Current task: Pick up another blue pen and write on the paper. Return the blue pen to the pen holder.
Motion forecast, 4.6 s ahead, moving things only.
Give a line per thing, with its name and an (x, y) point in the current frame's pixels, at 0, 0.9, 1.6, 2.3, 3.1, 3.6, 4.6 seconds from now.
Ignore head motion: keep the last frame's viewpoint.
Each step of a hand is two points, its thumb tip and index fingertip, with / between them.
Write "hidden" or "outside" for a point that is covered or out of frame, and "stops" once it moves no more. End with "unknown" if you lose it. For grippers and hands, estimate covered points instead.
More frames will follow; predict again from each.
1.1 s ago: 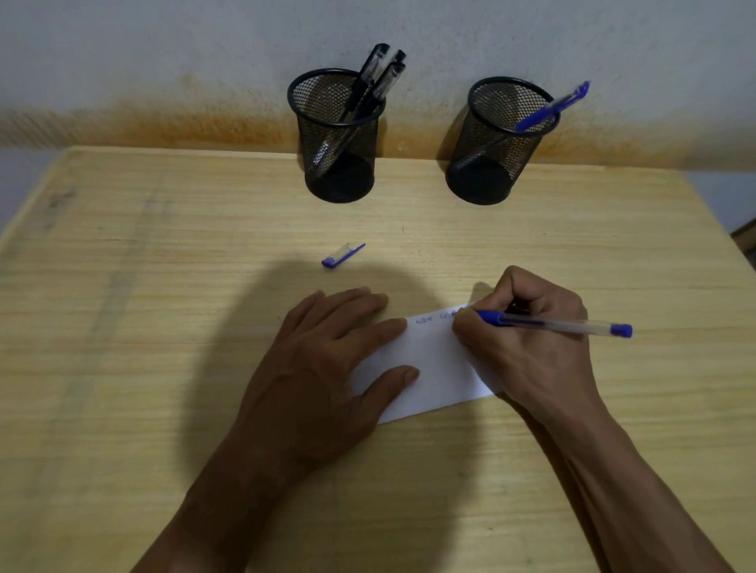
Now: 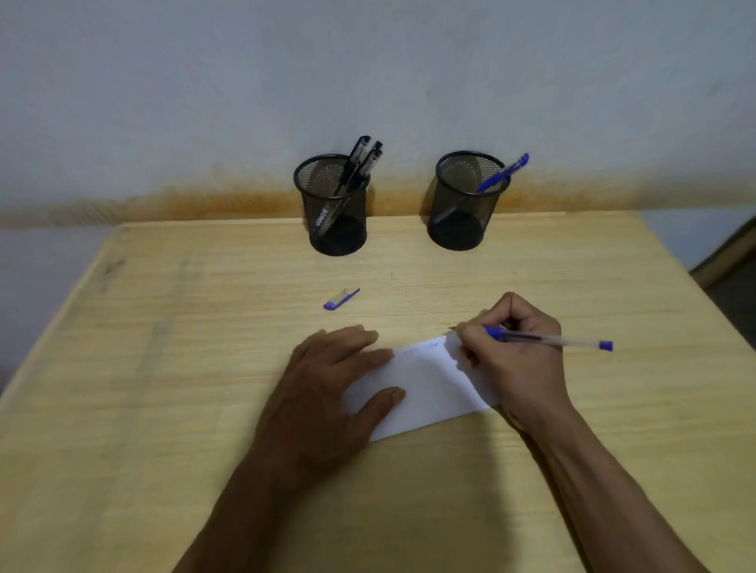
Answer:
blue pen with clear barrel: (534, 339) (538, 314) (558, 314) (584, 320) (609, 177) (519, 167) (494, 177)
blue and clear pen cap: (340, 299) (366, 282) (427, 356) (474, 346) (676, 126) (557, 145) (526, 149)
left hand: (396, 390)/(388, 353) (357, 287)/(363, 289) (411, 370)/(413, 358) (450, 351)/(474, 339) (491, 233)/(465, 193) (494, 186)/(449, 152) (489, 187)/(456, 154)
right hand: (466, 332)/(478, 340) (492, 303)/(499, 294) (501, 320)/(497, 323) (550, 324)/(512, 336) (630, 151)/(641, 163) (536, 147)/(536, 167) (523, 148)/(527, 161)

